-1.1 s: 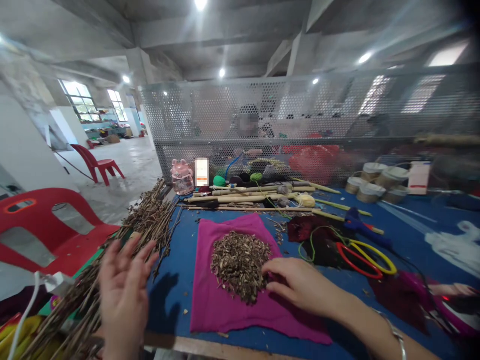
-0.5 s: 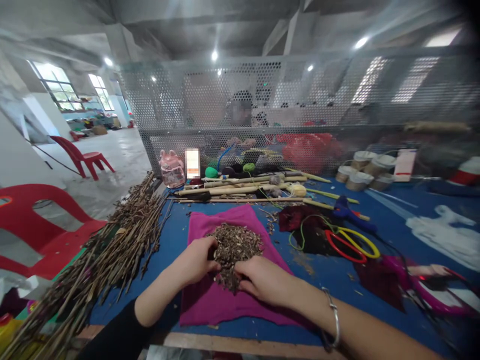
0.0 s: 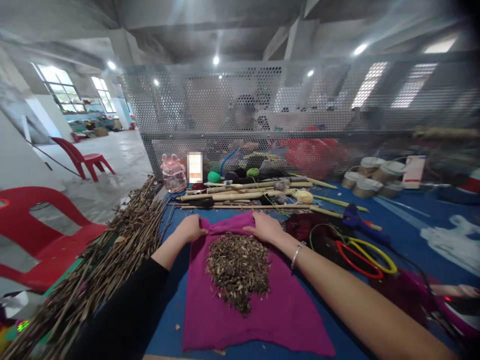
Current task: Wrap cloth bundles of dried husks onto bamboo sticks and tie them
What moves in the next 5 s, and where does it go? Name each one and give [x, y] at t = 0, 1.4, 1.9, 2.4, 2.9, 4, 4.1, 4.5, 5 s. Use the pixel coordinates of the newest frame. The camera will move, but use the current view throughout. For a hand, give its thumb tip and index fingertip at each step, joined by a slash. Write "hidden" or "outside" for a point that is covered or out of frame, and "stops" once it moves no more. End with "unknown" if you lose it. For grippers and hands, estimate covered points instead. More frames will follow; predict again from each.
magenta cloth: [239, 290] [240, 283] [240, 280] [241, 280] [241, 280] [241, 280] [238, 281] [230, 271] [226, 262]
pile of dried husks: [238, 268] [233, 263] [239, 258] [247, 260] [240, 264] stops
left hand: [207, 231]/[201, 227] [211, 227]/[213, 227] [200, 242]/[199, 234] [237, 235]/[230, 220] [240, 227]/[245, 226] [218, 215]/[213, 213] [209, 221]/[199, 221] [215, 221]/[211, 227] [222, 217]/[222, 221]
right hand: [245, 225]/[253, 221] [225, 275]/[219, 235] [216, 271]/[215, 259] [257, 229]/[251, 223] [242, 237]/[243, 225] [267, 266]/[259, 246] [315, 317]/[287, 294] [264, 260]/[259, 265] [223, 234]/[229, 234]

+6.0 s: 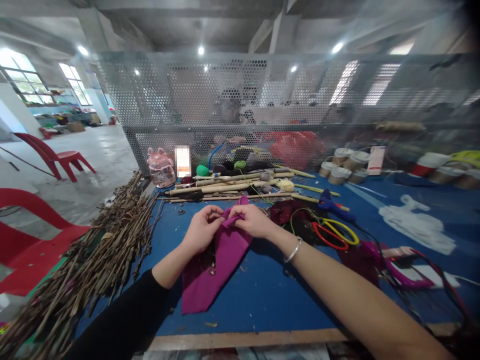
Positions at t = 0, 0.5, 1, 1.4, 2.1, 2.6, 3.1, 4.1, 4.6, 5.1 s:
magenta cloth: [217, 255] [222, 246] [223, 239] [221, 236] [214, 239] [220, 243] [220, 243] [226, 237] [225, 241] [221, 250]
pile of dried husks: [209, 260] [208, 250] hidden hidden hidden hidden hidden hidden hidden hidden
left hand: [227, 217]/[223, 214] [188, 272]/[190, 279] [195, 229]/[196, 233] [196, 248]/[192, 234] [187, 252]/[179, 260] [198, 229]/[193, 233] [217, 247]/[213, 222] [213, 243]/[219, 229] [210, 236]/[214, 227] unknown
right hand: [231, 223]/[230, 225] [231, 217]/[232, 217] [238, 223]/[229, 225] [238, 212]/[230, 211] [229, 214]/[221, 216] [204, 243]/[196, 227] [204, 235]/[197, 236] [242, 215]/[242, 215] [230, 220]/[227, 226] [213, 233]/[219, 239]

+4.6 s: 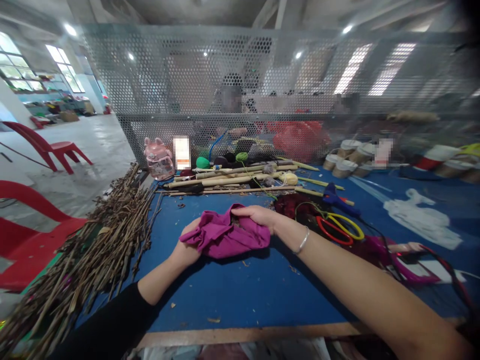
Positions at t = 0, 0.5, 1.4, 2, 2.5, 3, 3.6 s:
magenta cloth: [227, 236] [224, 245] [224, 235] [215, 244] [219, 244] [222, 245] [216, 246]
right hand: [233, 214]/[229, 221] [215, 228]/[221, 234] [247, 226]/[247, 218] [210, 228]/[205, 234] [252, 218]/[251, 230] [237, 225]/[237, 225] [216, 237]/[216, 236]

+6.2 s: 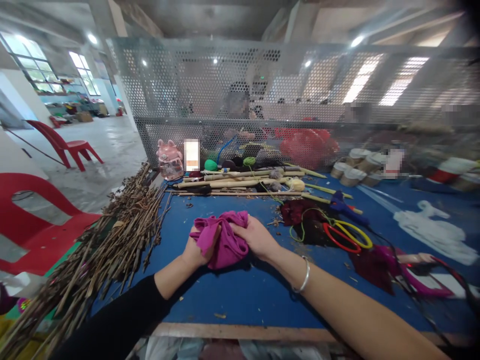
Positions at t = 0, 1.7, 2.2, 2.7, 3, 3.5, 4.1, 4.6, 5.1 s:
magenta cloth: [223, 241] [229, 246] [233, 257] [254, 238] [245, 217] [321, 293] [371, 315] [249, 253] [248, 233]
left hand: [220, 228]/[227, 225] [235, 230]/[237, 211] [259, 231]/[257, 234] [266, 278]/[260, 235] [231, 216]/[230, 207] [248, 278]/[222, 244] [262, 227]/[250, 209] [268, 267]/[261, 233] [254, 222]/[250, 211]
right hand: [227, 226]/[224, 223] [207, 251]/[199, 238] [226, 226]/[218, 225] [247, 217]/[235, 223] [242, 208]/[238, 205] [309, 272]/[299, 277] [357, 283]/[337, 287] [236, 256]/[230, 239] [234, 213]/[228, 208]

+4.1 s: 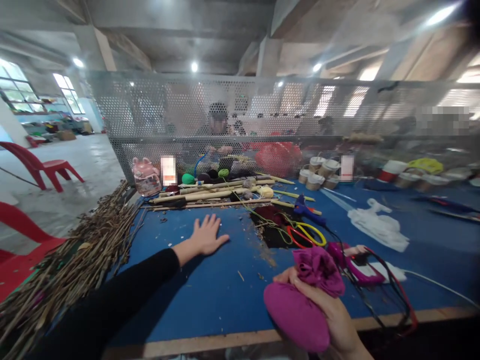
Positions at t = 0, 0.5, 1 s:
magenta cloth: [303, 303] [207, 259] [211, 241]
left hand: [230, 234]/[222, 218] [220, 271]/[219, 239] [213, 229]/[216, 219]
right hand: [292, 276]/[282, 282] [196, 264]/[192, 248] [198, 223]/[195, 218]

